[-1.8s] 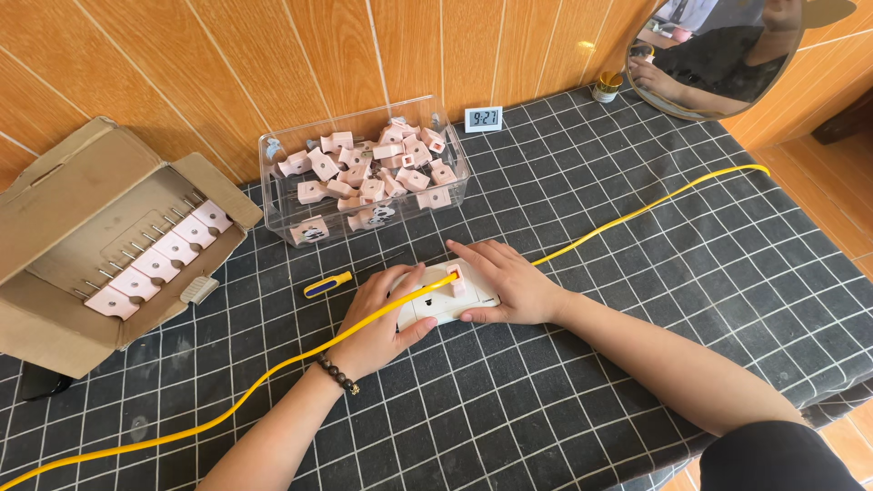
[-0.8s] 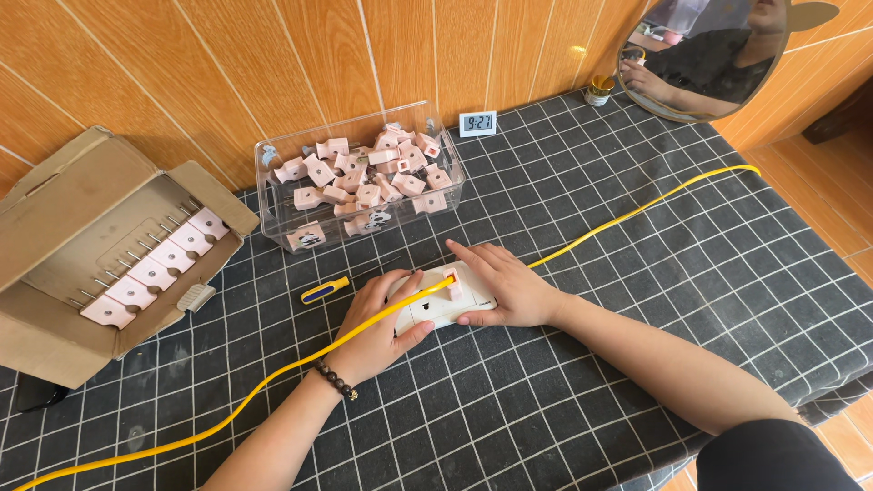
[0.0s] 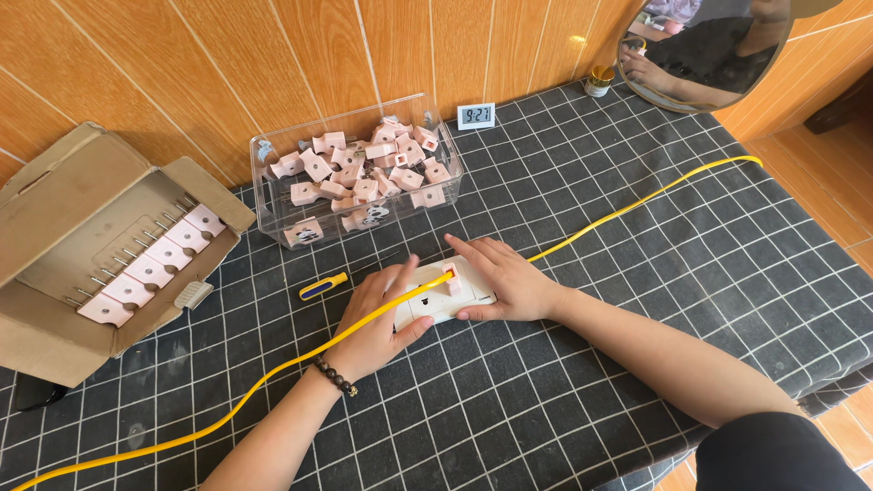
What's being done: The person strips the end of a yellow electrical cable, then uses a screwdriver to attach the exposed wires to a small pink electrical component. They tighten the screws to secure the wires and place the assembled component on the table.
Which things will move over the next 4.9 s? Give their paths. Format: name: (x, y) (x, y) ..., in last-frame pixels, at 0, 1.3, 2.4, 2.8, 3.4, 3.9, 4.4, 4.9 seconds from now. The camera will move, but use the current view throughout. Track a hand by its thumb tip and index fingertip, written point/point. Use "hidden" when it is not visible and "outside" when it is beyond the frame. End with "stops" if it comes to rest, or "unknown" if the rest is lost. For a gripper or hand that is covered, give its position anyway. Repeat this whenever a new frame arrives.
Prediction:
right hand: (457, 320)/(450, 237) (458, 320)/(449, 237) (455, 319)/(444, 247) (456, 318)/(443, 254) (455, 319)/(442, 255) (457, 318)/(445, 242) stops

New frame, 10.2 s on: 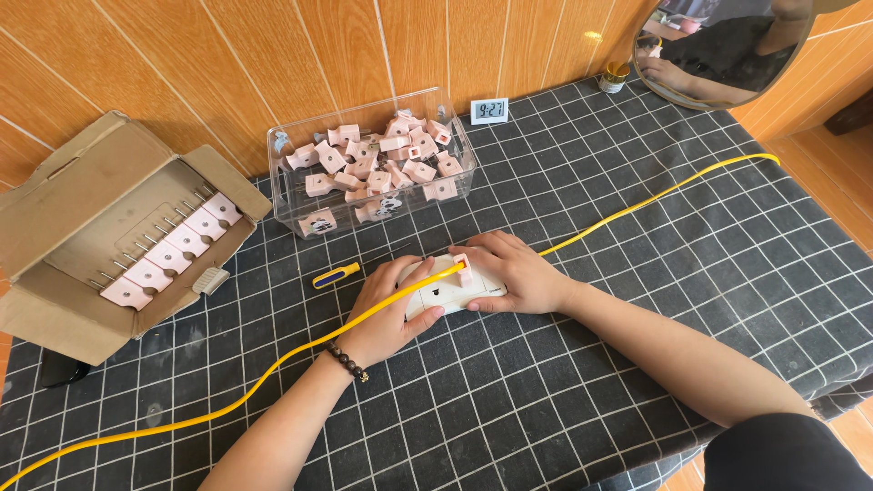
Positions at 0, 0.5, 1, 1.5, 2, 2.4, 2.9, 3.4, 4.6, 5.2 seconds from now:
white power strip: (452, 284) (452, 284) (452, 284) (452, 284) (452, 284) (452, 284) (450, 285) (449, 291) (568, 167) (568, 167)
yellow electrical cable: (259, 382) (259, 382) (259, 382) (259, 382) (259, 382) (259, 382) (259, 382) (237, 449) (220, 430) (252, 412)
pink plug shell half: (464, 271) (464, 271) (464, 271) (464, 271) (464, 271) (464, 271) (464, 271) (463, 316) (454, 290) (486, 276)
left hand: (440, 311)/(434, 255) (439, 312)/(433, 254) (439, 311)/(434, 254) (440, 311)/(432, 255) (440, 309)/(427, 247) (439, 308)/(427, 248) (439, 313)/(438, 260) (463, 348)/(486, 326) (474, 346)/(480, 302) (448, 320)/(439, 292)
right hand: (466, 310)/(453, 249) (467, 310)/(453, 248) (466, 310)/(453, 249) (466, 310)/(453, 249) (467, 311)/(454, 239) (465, 311)/(454, 240) (468, 316)/(457, 236) (471, 328)/(463, 276) (451, 257)/(439, 274) (494, 226)/(476, 232)

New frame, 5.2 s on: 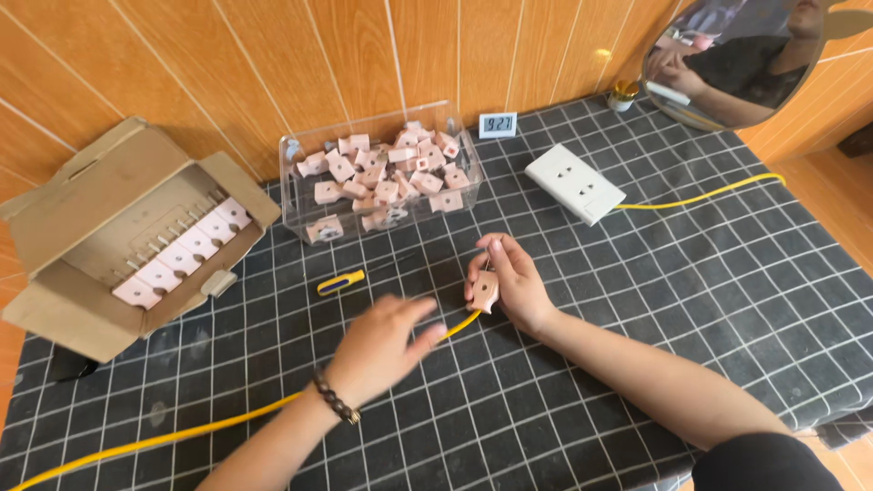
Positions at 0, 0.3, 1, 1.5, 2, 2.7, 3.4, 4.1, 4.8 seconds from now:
yellow electrical cable: (250, 416) (264, 412) (236, 404) (248, 390) (250, 382) (252, 382) (252, 393) stops
pink plug shell half: (484, 291) (474, 272) (468, 257) (476, 245) (476, 247) (471, 252) (474, 258) (468, 260) (466, 261)
yellow and blue screwdriver: (356, 277) (356, 277) (370, 275) (381, 273) (406, 286) (409, 288) (406, 288) (403, 293) (398, 285)
left hand: (446, 332)/(438, 304) (444, 323)/(435, 346) (373, 287)/(376, 264) (376, 272)/(377, 260) (402, 295)/(411, 283) (408, 298)/(412, 281) (403, 299)/(412, 275) (389, 285)/(403, 289) (391, 280)/(398, 276)
right hand: (494, 243)/(477, 247) (501, 239)/(466, 248) (480, 246)/(454, 246) (490, 231)/(463, 233) (491, 237)/(462, 232) (482, 248)/(463, 233) (470, 262)/(468, 245) stops

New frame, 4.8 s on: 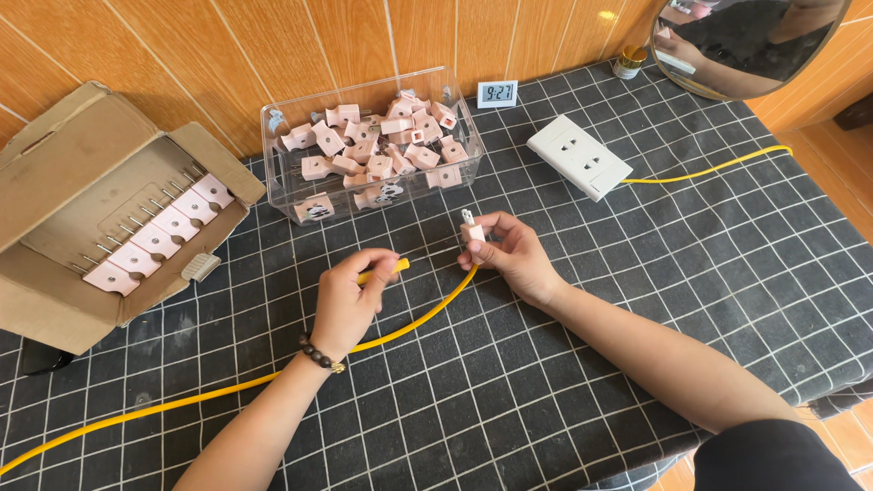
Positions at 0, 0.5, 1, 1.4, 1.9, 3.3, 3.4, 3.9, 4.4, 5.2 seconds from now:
pink plug shell half: (471, 237) (468, 240) (469, 238) (470, 238) (472, 237) (478, 241) (480, 240) (479, 247) (480, 237) (504, 222)
pink plug shell half: hidden hidden hidden hidden hidden (489, 242) (491, 240) (503, 236) (504, 230) (525, 210)
yellow and blue screwdriver: (400, 265) (397, 272) (399, 267) (402, 272) (402, 267) (391, 267) (392, 267) (394, 263) (394, 264) (445, 345)
left hand: (391, 259)/(399, 254) (383, 260)/(392, 265) (398, 268)/(397, 253) (383, 263)/(398, 266) (403, 275)/(401, 251) (376, 254)/(390, 259) (376, 255)/(391, 259) (380, 256)/(391, 253) (397, 262)/(396, 252) (438, 345)/(440, 335)
right hand: (469, 241)/(468, 224) (465, 247)/(464, 227) (467, 243)/(466, 224) (467, 245)/(464, 226) (469, 242)/(467, 224) (474, 232)/(464, 224) (476, 231)/(468, 225) (472, 243)/(472, 228) (475, 233)/(474, 224) (493, 216)/(494, 214)

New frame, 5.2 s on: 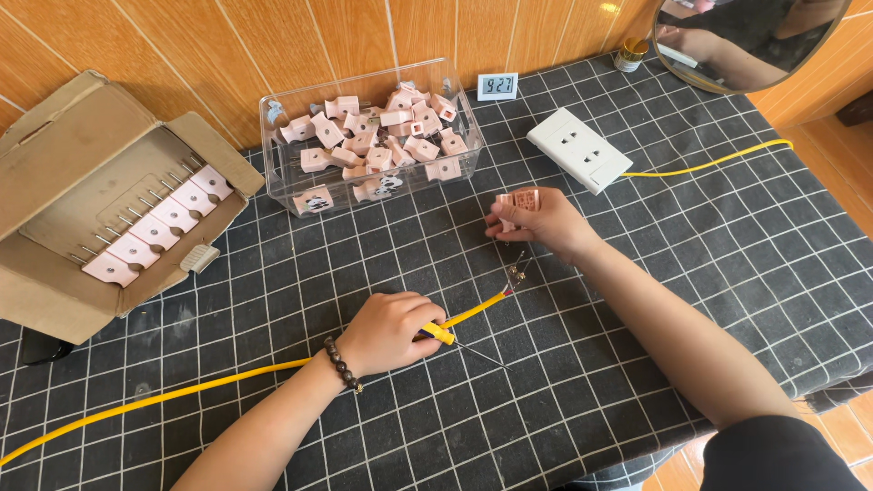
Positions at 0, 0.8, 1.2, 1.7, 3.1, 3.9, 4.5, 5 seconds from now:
pink plug shell half: (525, 200) (526, 190) (536, 179) hidden (533, 197) stops
yellow and blue screwdriver: (445, 336) (445, 336) (445, 337) (445, 338) (436, 304) (433, 298) (413, 263) (413, 263)
left hand: (438, 335)/(440, 325) (438, 336)/(438, 326) (437, 336)/(437, 326) (438, 336)/(437, 328) (434, 306)/(433, 292) (426, 302)/(428, 291) (413, 272)/(414, 251) (410, 270)/(416, 254)
right hand: (493, 207)/(495, 205) (505, 200)/(505, 200) (523, 178)/(526, 171) (514, 229)/(505, 210) (525, 196)/(477, 204) (485, 225)/(488, 213) (494, 218)/(485, 218) (490, 224)/(486, 225)

